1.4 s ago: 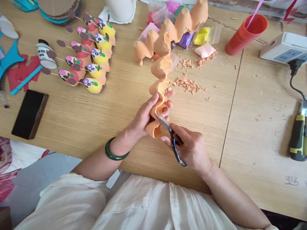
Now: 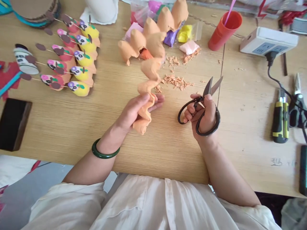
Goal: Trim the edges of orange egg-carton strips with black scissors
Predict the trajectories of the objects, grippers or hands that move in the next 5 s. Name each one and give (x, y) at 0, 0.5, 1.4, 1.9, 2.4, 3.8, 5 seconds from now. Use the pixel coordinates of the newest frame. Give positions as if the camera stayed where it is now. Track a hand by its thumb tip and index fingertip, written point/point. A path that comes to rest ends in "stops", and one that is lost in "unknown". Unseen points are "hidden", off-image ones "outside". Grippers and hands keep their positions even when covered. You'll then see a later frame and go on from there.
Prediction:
orange egg-carton strip: (149, 86) (145, 84) (131, 80) (130, 81) (125, 81) (134, 83) (135, 85)
black scissors: (203, 100) (197, 112) (177, 113) (176, 112) (165, 120) (160, 123) (160, 124)
left hand: (150, 91)/(158, 100) (138, 81)/(157, 90) (124, 85)/(140, 74) (128, 89)/(137, 71) (132, 94)/(136, 72) (133, 92)/(142, 81) (134, 93)/(142, 81)
right hand: (209, 89)/(193, 97) (199, 114)/(186, 119) (171, 128)/(163, 111) (168, 118)/(168, 111) (165, 126)/(162, 116) (150, 136)/(156, 117) (152, 134)/(157, 118)

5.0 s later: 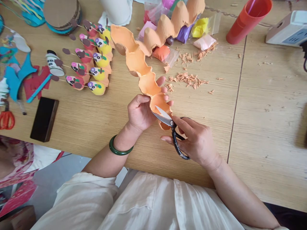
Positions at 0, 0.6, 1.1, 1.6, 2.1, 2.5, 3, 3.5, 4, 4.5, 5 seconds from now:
orange egg-carton strip: (149, 84) (151, 84) (150, 84) (150, 84) (151, 84) (152, 84) (147, 82) (142, 80) (142, 84) (142, 85) (145, 87)
black scissors: (172, 123) (172, 125) (171, 125) (171, 124) (171, 123) (172, 123) (189, 112) (194, 110) (184, 114) (176, 123) (180, 118)
left hand: (147, 92)/(155, 80) (148, 93)/(157, 81) (149, 93)/(159, 81) (149, 92)/(157, 80) (150, 93)/(159, 80) (152, 94)/(161, 81) (147, 90)/(154, 75) (146, 86)/(152, 74) (138, 83)/(147, 70) (134, 81)/(147, 73) (137, 81)/(151, 75)
right hand: (164, 134)/(169, 117) (164, 132)/(170, 118) (166, 130)/(171, 118) (165, 129)/(170, 118) (164, 131)/(169, 119) (163, 130)/(170, 119) (175, 119)/(183, 111) (180, 114)/(186, 108) (170, 124)/(177, 110) (168, 127)/(172, 115) (174, 120)/(177, 109)

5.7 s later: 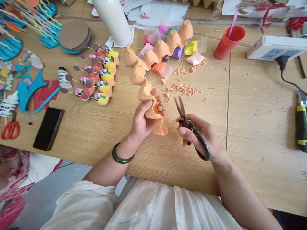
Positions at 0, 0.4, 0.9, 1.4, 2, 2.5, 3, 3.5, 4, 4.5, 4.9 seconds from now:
orange egg-carton strip: (145, 92) (144, 95) (143, 94) (143, 94) (150, 97) (162, 100) (166, 103) (167, 103) (169, 105) (170, 106) (171, 108)
black scissors: (185, 121) (178, 128) (177, 127) (177, 127) (187, 118) (185, 119) (180, 121) stops
left hand: (152, 99)/(156, 96) (157, 101)/(155, 94) (159, 101)/(154, 95) (159, 102)/(152, 96) (161, 104)/(158, 99) (166, 107)/(173, 109) (166, 108)/(173, 115) (168, 110)/(179, 110) (169, 109)/(184, 112) (172, 111)/(184, 103) (172, 111)/(184, 107)
right hand: (173, 130)/(177, 124) (176, 130)/(176, 142) (175, 128)/(182, 146) (170, 130)/(180, 143) (179, 120)/(179, 125) (184, 126)/(182, 118) (185, 127)/(179, 119) (185, 124)/(179, 115) (184, 124)/(179, 122) (187, 125)/(181, 122) (185, 124)/(181, 121)

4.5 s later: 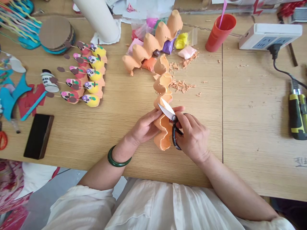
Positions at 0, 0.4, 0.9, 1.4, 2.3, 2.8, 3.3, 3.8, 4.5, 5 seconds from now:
orange egg-carton strip: (163, 103) (164, 105) (159, 101) (163, 103) (163, 104) (163, 106) (167, 109) (166, 112) (168, 113) (165, 111)
black scissors: (174, 118) (175, 118) (176, 116) (175, 117) (177, 116) (184, 110) (178, 117) (176, 118) (185, 111) (186, 110)
left hand: (165, 108)/(177, 99) (164, 108)/(177, 103) (161, 105)/(172, 99) (164, 110)/(174, 98) (164, 108)/(174, 106) (165, 116)/(173, 107) (171, 127)/(176, 104) (172, 127)/(177, 106) (173, 124)/(178, 108) (168, 122)/(175, 103)
right hand: (182, 122)/(175, 119) (179, 121)/(175, 118) (178, 123)/(173, 115) (182, 120)/(174, 114) (178, 120)/(174, 114) (182, 119)/(181, 108) (183, 120)/(176, 108) (181, 121)/(175, 110) (183, 118)/(179, 112) (176, 117)/(179, 111)

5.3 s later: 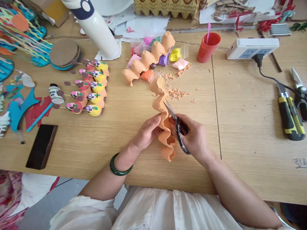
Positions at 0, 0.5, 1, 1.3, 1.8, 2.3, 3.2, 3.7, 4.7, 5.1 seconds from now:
orange egg-carton strip: (164, 120) (166, 124) (166, 131) (168, 132) (170, 130) (170, 131) (171, 134) (176, 140) (166, 137) (154, 139)
black scissors: (176, 119) (180, 117) (177, 120) (176, 119) (174, 123) (173, 123) (174, 125) (176, 123) (177, 118) (184, 114)
left hand: (158, 116)/(173, 116) (166, 121)/(171, 114) (156, 113)/(172, 113) (161, 115)/(172, 112) (163, 119)/(171, 112) (164, 119)/(173, 113) (165, 120)/(175, 116) (166, 123)/(175, 118) (162, 115)/(170, 116) (159, 117)/(167, 112)
right hand: (173, 126)/(170, 120) (174, 123)/(174, 117) (174, 127)/(171, 119) (174, 128)/(174, 119) (178, 130)/(172, 117) (176, 129)/(171, 121) (178, 132)/(173, 124) (179, 130)/(175, 123) (169, 126)/(172, 121) (175, 118)/(176, 115)

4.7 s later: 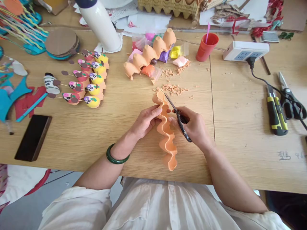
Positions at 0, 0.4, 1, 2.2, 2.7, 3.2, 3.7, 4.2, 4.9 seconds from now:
orange egg-carton strip: (165, 129) (154, 130) (159, 132) (162, 133) stops
black scissors: (177, 111) (184, 106) (179, 109) (175, 121) (174, 120) (174, 120) stops
left hand: (163, 107)/(170, 110) (159, 108)/(166, 106) (169, 116)/(161, 105) (175, 127)/(158, 107) (174, 125)/(158, 106) (173, 123)/(157, 107) (172, 121)/(158, 106) (172, 120)/(162, 109) (172, 119)/(161, 108)
right hand: (168, 119)/(171, 115) (176, 109)/(176, 108) (177, 114)/(168, 112) (177, 110)/(169, 134) (176, 109)/(170, 133) (175, 107)/(172, 133) (173, 108)/(170, 131) (173, 106)/(170, 129) (172, 107)/(172, 130)

